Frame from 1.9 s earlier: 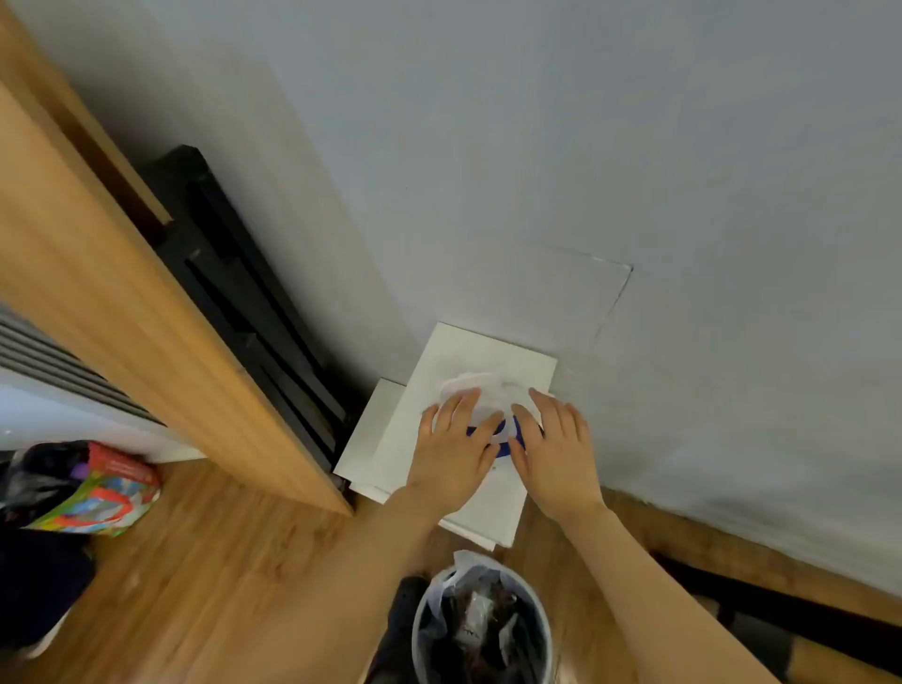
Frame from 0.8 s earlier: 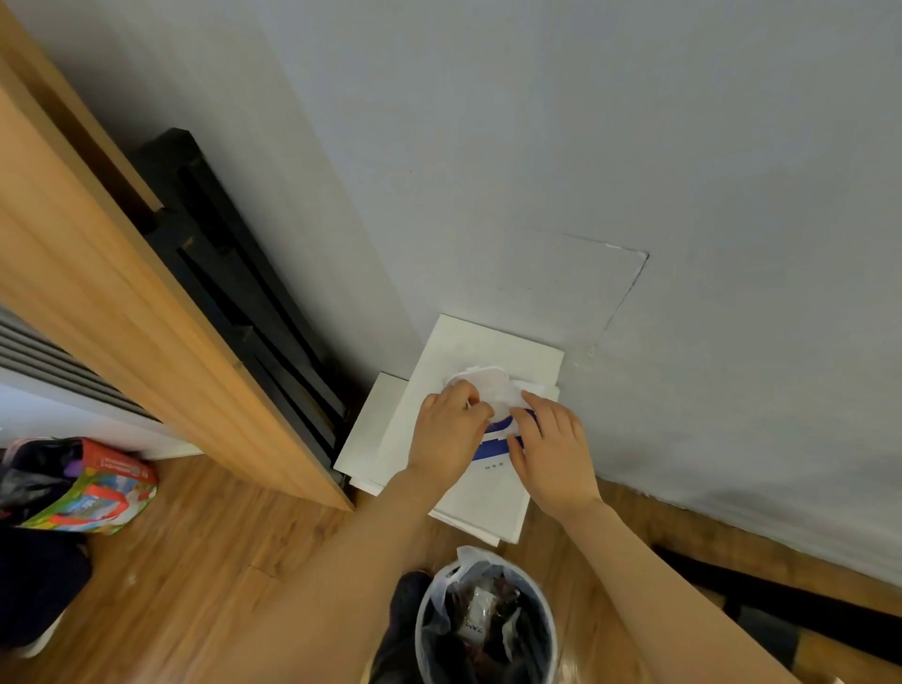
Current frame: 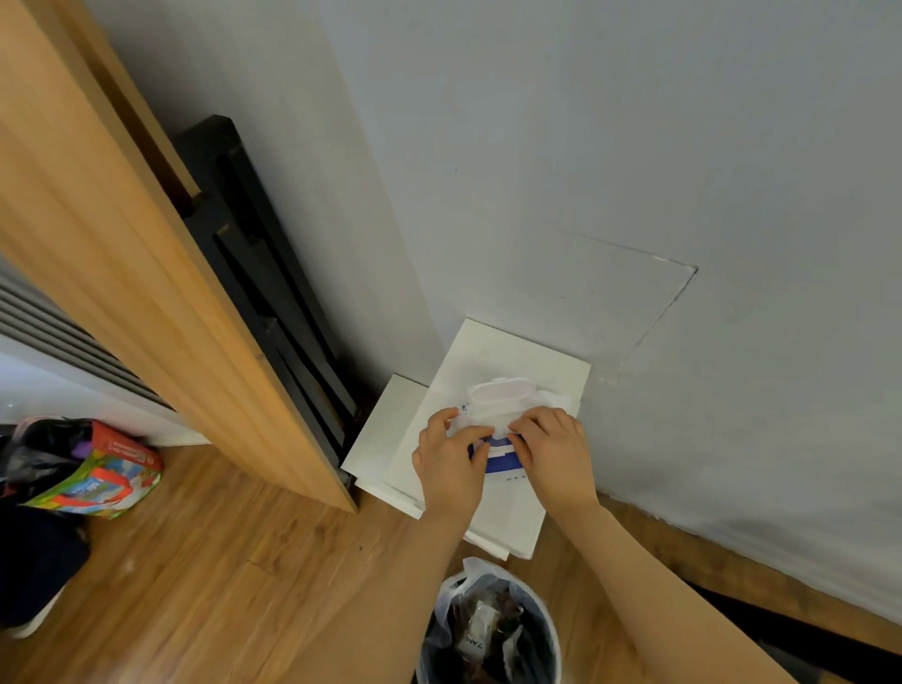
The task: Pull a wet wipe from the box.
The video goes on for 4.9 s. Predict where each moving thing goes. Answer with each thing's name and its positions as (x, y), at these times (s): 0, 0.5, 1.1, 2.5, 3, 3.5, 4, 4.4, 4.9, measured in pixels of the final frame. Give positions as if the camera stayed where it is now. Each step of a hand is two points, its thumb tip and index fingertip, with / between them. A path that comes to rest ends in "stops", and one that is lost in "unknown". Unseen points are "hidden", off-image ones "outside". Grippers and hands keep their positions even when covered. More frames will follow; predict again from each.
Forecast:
white wet wipe: (499, 420) (501, 419) (503, 420) (504, 417) (512, 420) (499, 422) (499, 422) (496, 426) (543, 428)
left hand: (482, 437)/(485, 429) (481, 452)/(482, 429) (484, 454)/(483, 427) (489, 460)/(484, 421) (477, 435)/(491, 429) (476, 422)/(466, 411) (474, 430)/(467, 412) (474, 426)/(461, 398) (495, 429)/(479, 386)
right hand: (512, 447)/(515, 436) (512, 420)/(513, 424) (509, 427)/(512, 417) (520, 424)/(515, 407) (537, 416)/(538, 407) (509, 429)/(504, 413) (514, 426)/(513, 406) (509, 428)/(514, 407) (573, 425)/(567, 413)

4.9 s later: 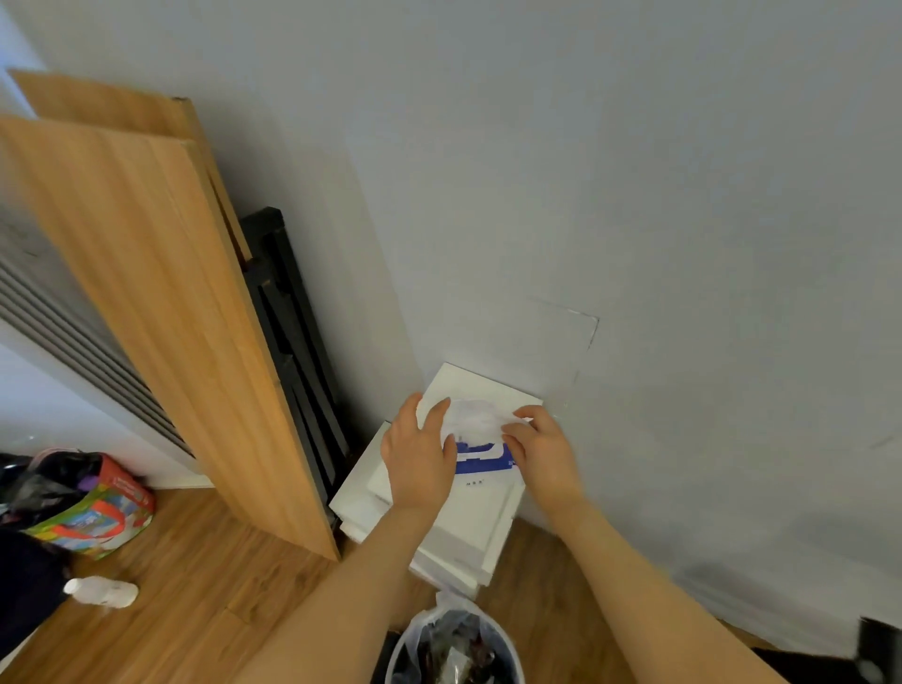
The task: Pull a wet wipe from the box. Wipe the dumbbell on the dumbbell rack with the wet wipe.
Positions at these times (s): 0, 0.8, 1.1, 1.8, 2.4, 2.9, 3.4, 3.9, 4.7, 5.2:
white wet wipe: (488, 429) outside outside outside outside outside outside outside outside outside
left hand: (451, 427)/(442, 396) outside/(702, 641) outside outside outside outside outside outside outside outside
right hand: (509, 425)/(506, 418) outside outside outside outside outside outside outside outside outside

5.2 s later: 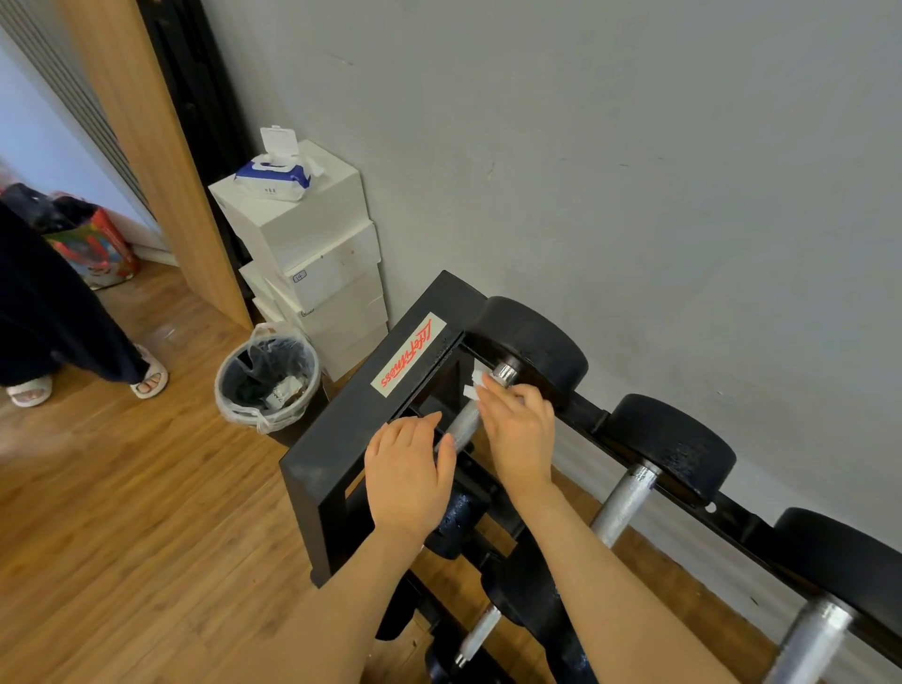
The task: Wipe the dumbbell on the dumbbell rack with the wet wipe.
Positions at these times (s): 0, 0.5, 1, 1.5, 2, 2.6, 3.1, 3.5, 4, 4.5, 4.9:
white wet wipe: (478, 385) (487, 371) (477, 377) (483, 374) (485, 378) (495, 381) (494, 385) (493, 386) (490, 378) (497, 378) (498, 378)
left hand: (447, 431)/(439, 416) (446, 430)/(441, 422) (446, 431)/(445, 430) (444, 432)/(448, 433) (446, 431)/(446, 433) (442, 434)/(445, 434) (443, 433)/(444, 434) (442, 435)/(444, 436) (440, 436)/(440, 426) (431, 459)/(419, 432) (430, 459)/(420, 432)
right hand: (480, 419)/(482, 388) (495, 407)/(497, 375) (480, 398)/(481, 378) (487, 395)/(490, 375) (488, 399)/(492, 383) (495, 401)/(500, 386) (493, 405)/(498, 389) (492, 404)/(497, 386) (488, 400)/(494, 381) (498, 395)/(504, 379) (494, 395)/(499, 381)

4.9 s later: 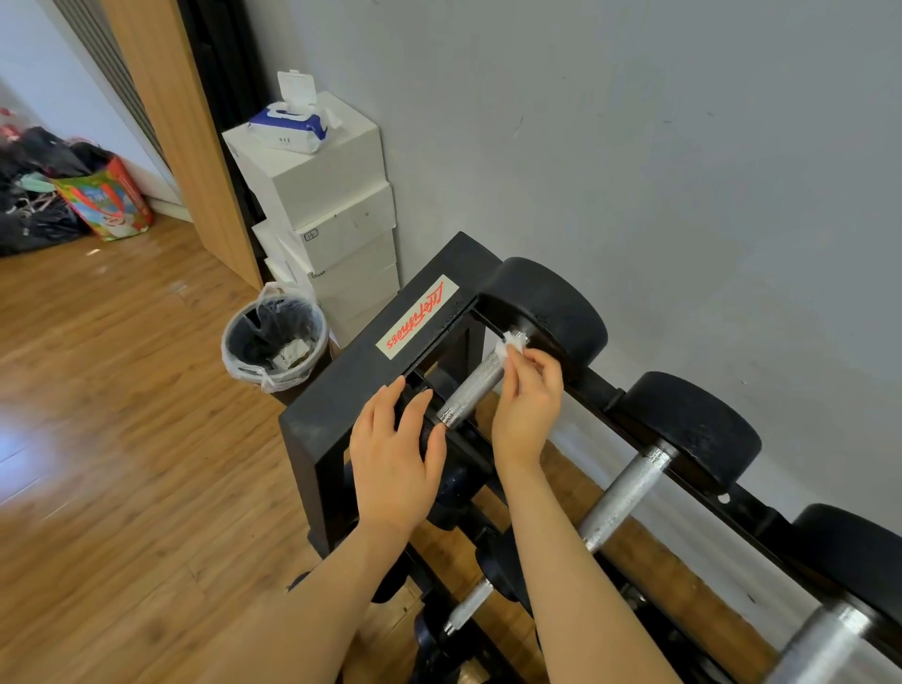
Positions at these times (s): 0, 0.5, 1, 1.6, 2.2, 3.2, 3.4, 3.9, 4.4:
white wet wipe: (510, 346) (489, 360) (489, 356) (475, 368) (480, 348) (476, 362) (450, 391) (484, 364) (456, 400)
right hand: (504, 363)/(510, 349) (490, 379)/(493, 363) (487, 380)/(496, 346) (477, 389)/(480, 375) (485, 382)/(489, 357) (481, 382)/(482, 364) (462, 417)/(461, 395) (488, 379)/(487, 367) (460, 414)/(456, 398)

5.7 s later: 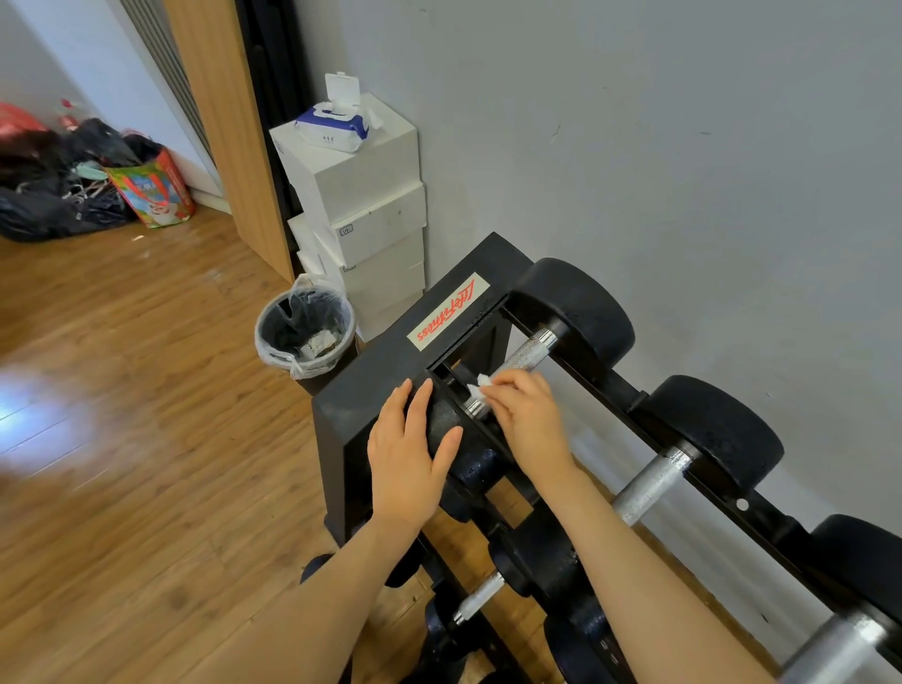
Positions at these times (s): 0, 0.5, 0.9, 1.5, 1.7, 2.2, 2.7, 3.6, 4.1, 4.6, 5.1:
white wet wipe: (481, 386) (468, 385) (477, 386) (487, 384) (473, 407) (498, 403) (488, 417) (653, 466) (657, 479) (668, 469) (657, 485)
left hand: (452, 422)/(423, 382) (453, 424)/(424, 381) (454, 425)/(424, 381) (453, 424)/(426, 381) (452, 423)/(426, 380) (451, 423)/(425, 380) (453, 423)/(425, 378) (587, 504)/(581, 458) (612, 524)/(593, 478) (618, 525)/(594, 477) (622, 530)/(598, 482)
right hand: (487, 406)/(483, 387) (475, 395)/(469, 380) (485, 400)/(481, 385) (495, 395)/(494, 392) (480, 415)/(476, 414) (502, 403)/(497, 388) (491, 414)/(484, 402) (650, 487)/(649, 468) (660, 495)/(659, 478) (664, 487)/(670, 469) (663, 506)/(664, 487)

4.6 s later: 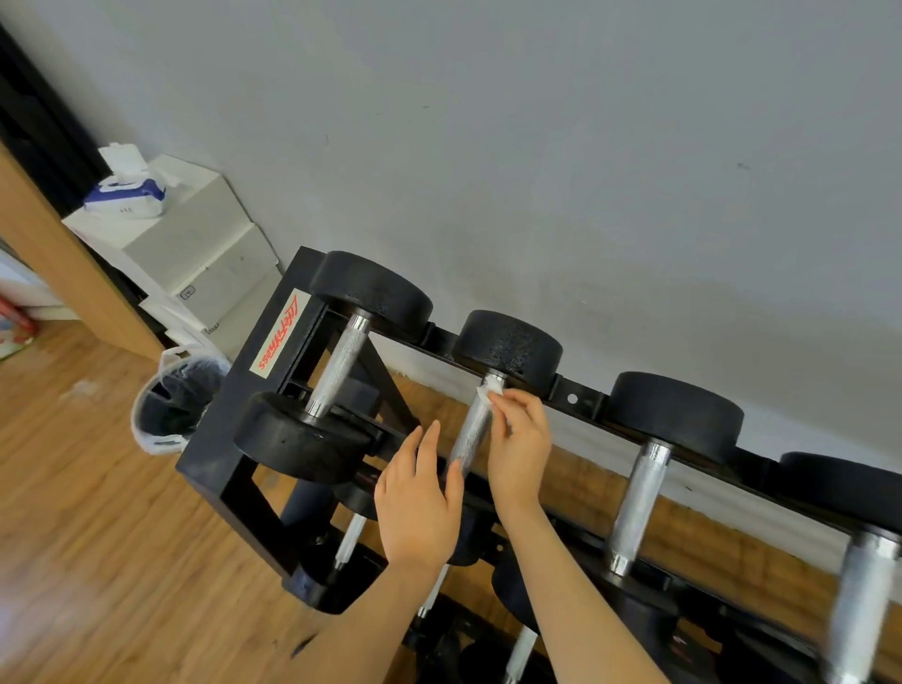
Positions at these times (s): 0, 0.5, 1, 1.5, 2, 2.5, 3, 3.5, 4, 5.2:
white wet wipe: (488, 394) (480, 410) (543, 339) (521, 341) (488, 335) (467, 329) (460, 336) (498, 377) (479, 398) (474, 400)
left hand: (452, 457)/(432, 426) (453, 460)/(435, 428) (447, 461)/(432, 426) (435, 469)/(413, 442) (430, 468)/(414, 443) (431, 472)/(413, 443) (430, 473)/(412, 444) (431, 473)/(415, 444) (431, 472)/(417, 447) (430, 473)/(424, 454)
right hand: (489, 410)/(490, 393) (490, 425)/(488, 409) (547, 355)/(544, 342) (529, 356)/(523, 342) (495, 345)/(492, 331) (470, 330)/(467, 324) (458, 344)/(462, 335) (503, 390)/(502, 373) (480, 416)/(478, 393) (477, 417)/(474, 394)

